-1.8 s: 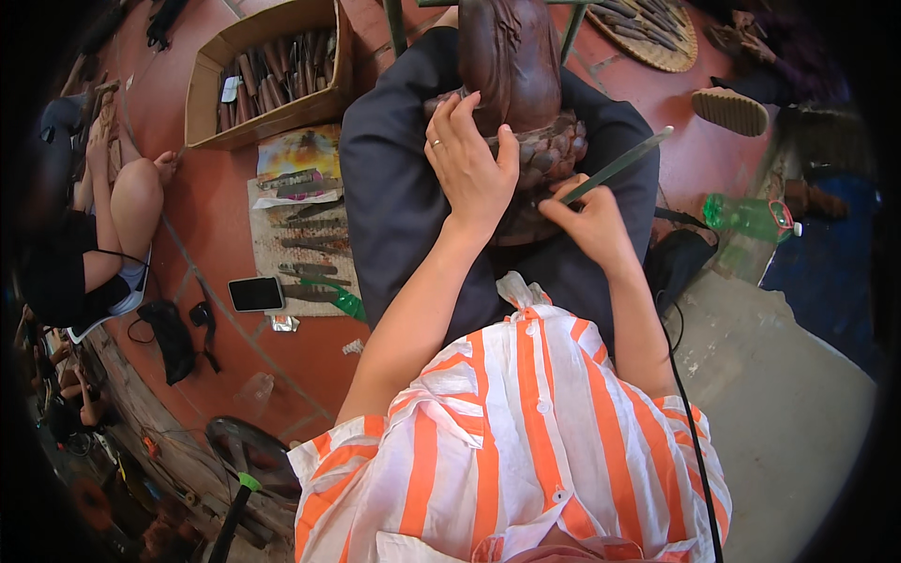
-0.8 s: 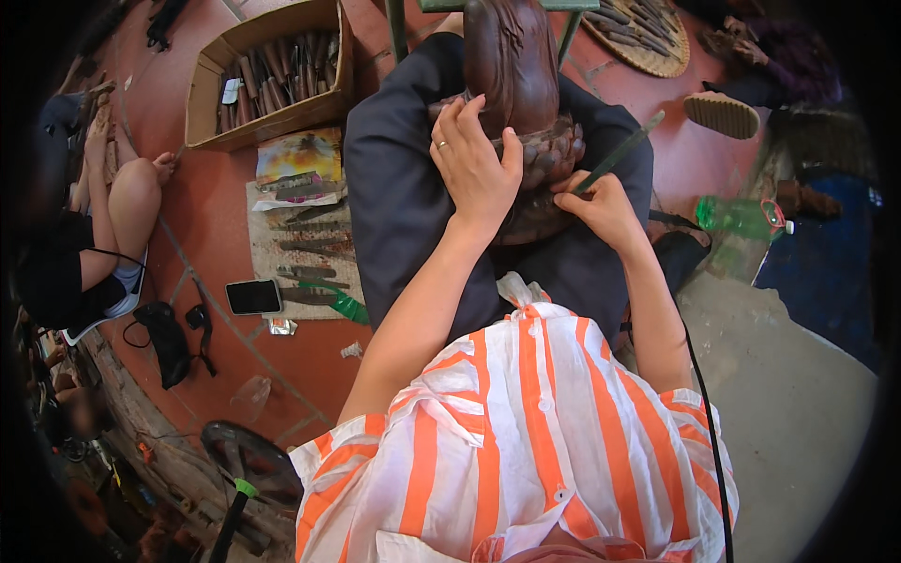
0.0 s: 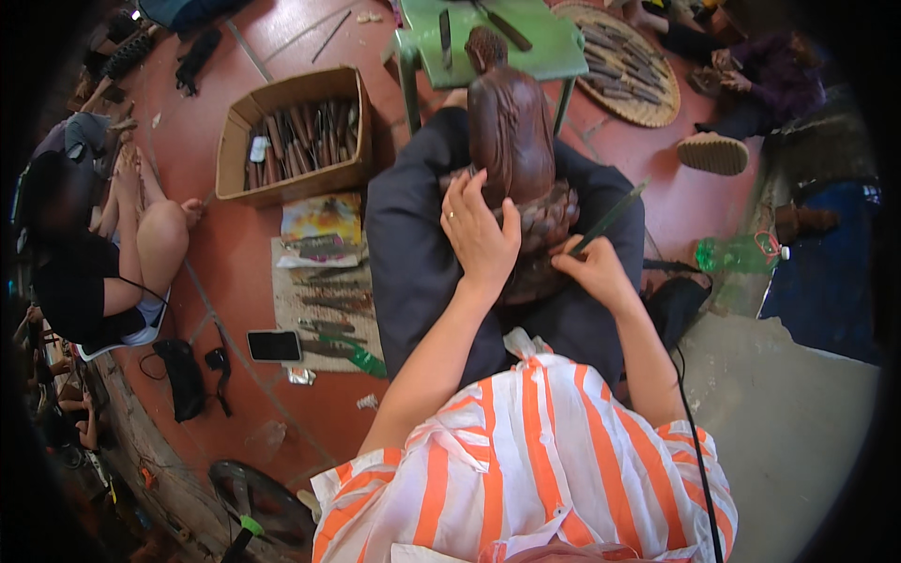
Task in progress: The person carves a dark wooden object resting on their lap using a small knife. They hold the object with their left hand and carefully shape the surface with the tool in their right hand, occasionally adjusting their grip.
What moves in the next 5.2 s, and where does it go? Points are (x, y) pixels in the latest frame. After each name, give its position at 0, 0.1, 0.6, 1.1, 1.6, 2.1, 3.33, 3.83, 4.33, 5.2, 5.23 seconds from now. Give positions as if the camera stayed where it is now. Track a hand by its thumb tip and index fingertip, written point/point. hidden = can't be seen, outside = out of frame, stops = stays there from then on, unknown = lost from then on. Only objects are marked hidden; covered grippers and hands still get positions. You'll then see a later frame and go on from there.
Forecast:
dark wooden Buddha statue: (512, 163) (514, 161) (508, 159) (512, 162) (512, 162) (511, 163) (494, 183) (497, 186) (502, 179) stops
long flat metal carving knife: (605, 221) (592, 227) (597, 222) (601, 226) (595, 233) (605, 233) (680, 282) (637, 313) (600, 308) (617, 293) (612, 295)
right hand: (553, 264)/(557, 265) (544, 269)/(552, 268) (544, 262)/(552, 262) (542, 267)/(548, 264) (541, 269)/(547, 264) (542, 267)/(547, 264) (658, 246)/(648, 242) (572, 282)/(577, 275) (530, 292)/(536, 286) (549, 294)/(548, 283) (547, 294)/(546, 283)

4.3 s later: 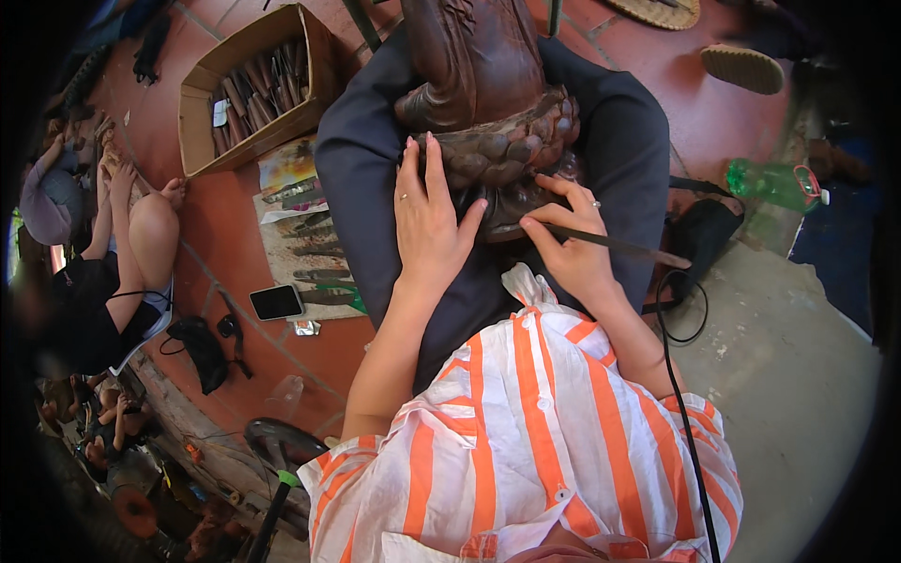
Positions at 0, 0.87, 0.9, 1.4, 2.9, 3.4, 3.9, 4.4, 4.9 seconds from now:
long flat metal carving knife: (614, 245) (635, 227) (628, 229) (679, 208) (607, 174) (631, 181) (637, 190) (625, 179) (629, 188)
left hand: (478, 200)/(432, 138) (479, 199)/(433, 136) (478, 199)/(433, 136) (476, 200)/(427, 138) (483, 176)/(399, 127) (486, 170)/(420, 118) (491, 175)/(409, 126) unknown
right hand: (527, 225)/(535, 218) (551, 226)/(549, 213) (549, 227)/(547, 213) (599, 186)/(596, 179) (545, 183)/(545, 183) (565, 180)/(559, 178) (551, 197)/(556, 197) (543, 200)/(546, 198) (543, 203)/(548, 197)

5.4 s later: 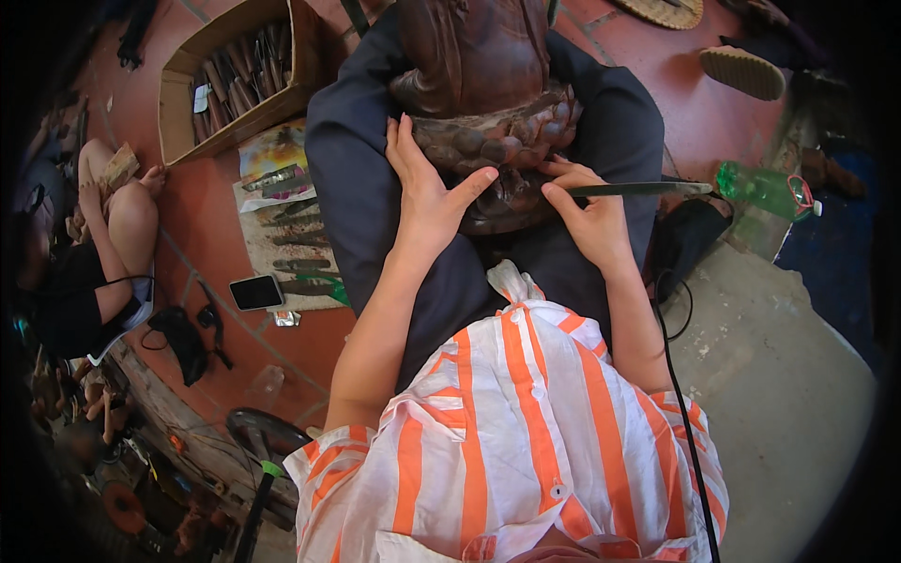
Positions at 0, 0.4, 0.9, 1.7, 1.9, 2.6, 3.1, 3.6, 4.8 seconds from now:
long flat metal carving knife: (633, 189) (607, 194) (628, 188) (618, 172) (609, 174) (607, 170) (621, 171) (627, 183) (623, 181)
right hand: (543, 191)/(547, 187) (524, 196)/(534, 192) (534, 201)/(538, 192) (536, 192)/(540, 187) (529, 195)/(537, 190) (527, 194)/(535, 189) (542, 191)/(541, 187) stops

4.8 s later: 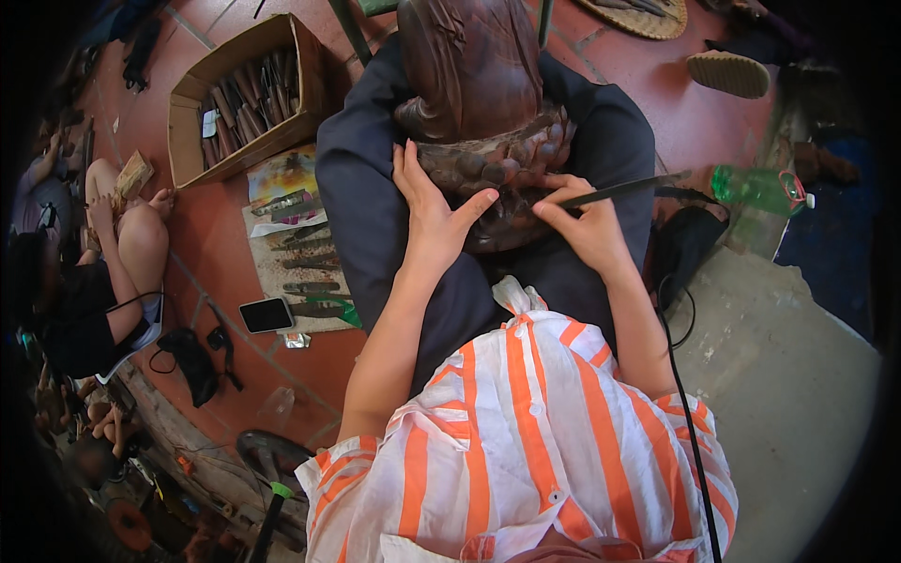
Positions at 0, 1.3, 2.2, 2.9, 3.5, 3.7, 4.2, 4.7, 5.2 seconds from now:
long flat metal carving knife: (618, 190) (616, 166) (607, 167) (609, 157) (601, 178) (610, 176) (609, 162) (640, 158) (566, 121)
right hand: (539, 208)/(540, 200) (541, 204)/(544, 203) (538, 206)/(544, 202) (543, 201)/(550, 197) (533, 208)/(537, 204) (535, 207)/(539, 202) (542, 202)/(546, 198) (571, 194)/(574, 190) (530, 201)/(541, 191)

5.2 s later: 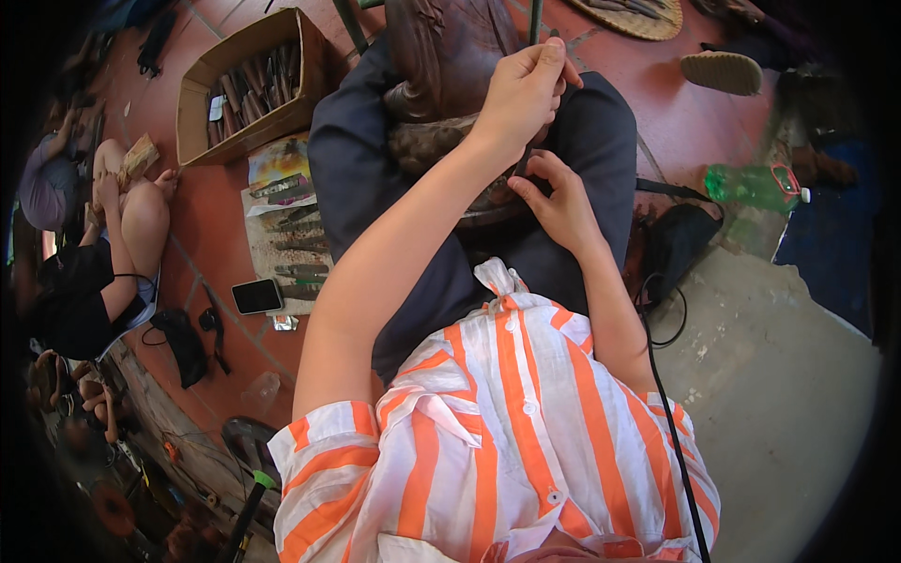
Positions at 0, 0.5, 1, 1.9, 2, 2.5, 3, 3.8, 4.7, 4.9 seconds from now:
dark wooden Buddha statue: (456, 90) (457, 92) (458, 90) (449, 89) (450, 88) (455, 89) (458, 86) (451, 88) (470, 70) (497, 68)
left hand: (560, 41)/(575, 82) (560, 46)/(560, 89) (559, 46)/(566, 93) (533, 42)/(544, 86) (537, 37)/(546, 82) (549, 46)/(555, 89) (568, 47)/(568, 88) (546, 47)/(553, 85) (568, 54)/(570, 80) (600, 61)/(598, 76)
right hand: (510, 182)/(523, 174) (510, 185)/(521, 177) (513, 181)/(520, 173) (513, 183)/(516, 168) (515, 178)/(519, 165) (513, 184)/(514, 172) (514, 174)/(518, 166) (510, 177)/(518, 166) (528, 165)/(534, 152) (563, 153)/(564, 137)

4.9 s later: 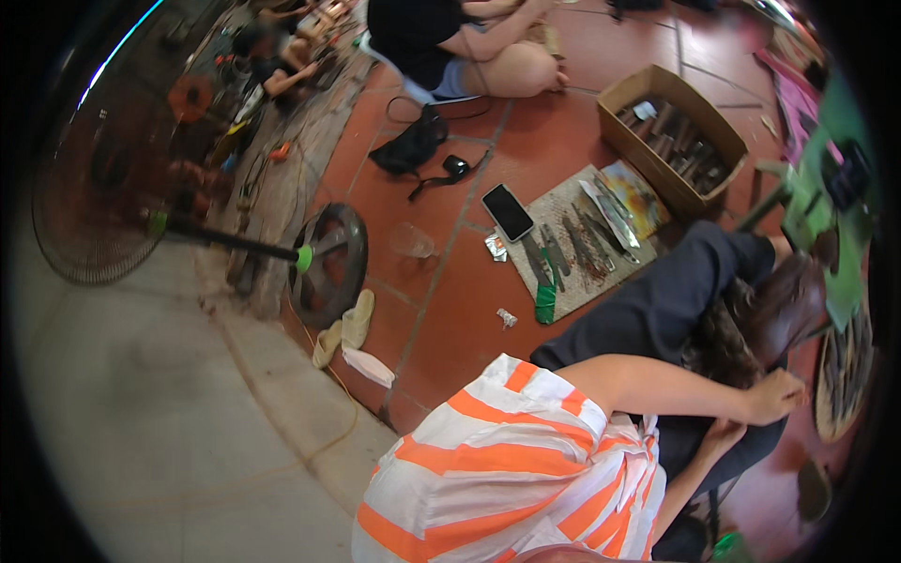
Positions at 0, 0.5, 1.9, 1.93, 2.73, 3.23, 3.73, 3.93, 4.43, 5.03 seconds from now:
dark wooden Buddha statue: (763, 327) (757, 312) (750, 308) (752, 307) (753, 306) (750, 310) (751, 318) stops
left hand: (804, 394)/(794, 399) (806, 378)/(792, 385) (798, 374)/(776, 384) (796, 374)/(774, 385) (798, 374)/(775, 385) (801, 386)/(779, 396) (807, 405)/(796, 418) (807, 399)/(795, 413) (806, 391)/(795, 403) (808, 388)/(796, 399)
right hand: (728, 410)/(737, 403) (727, 397)/(732, 392) (709, 382)/(715, 381) (706, 383)/(713, 381) (708, 385)/(714, 383) (709, 389)/(717, 385) stops

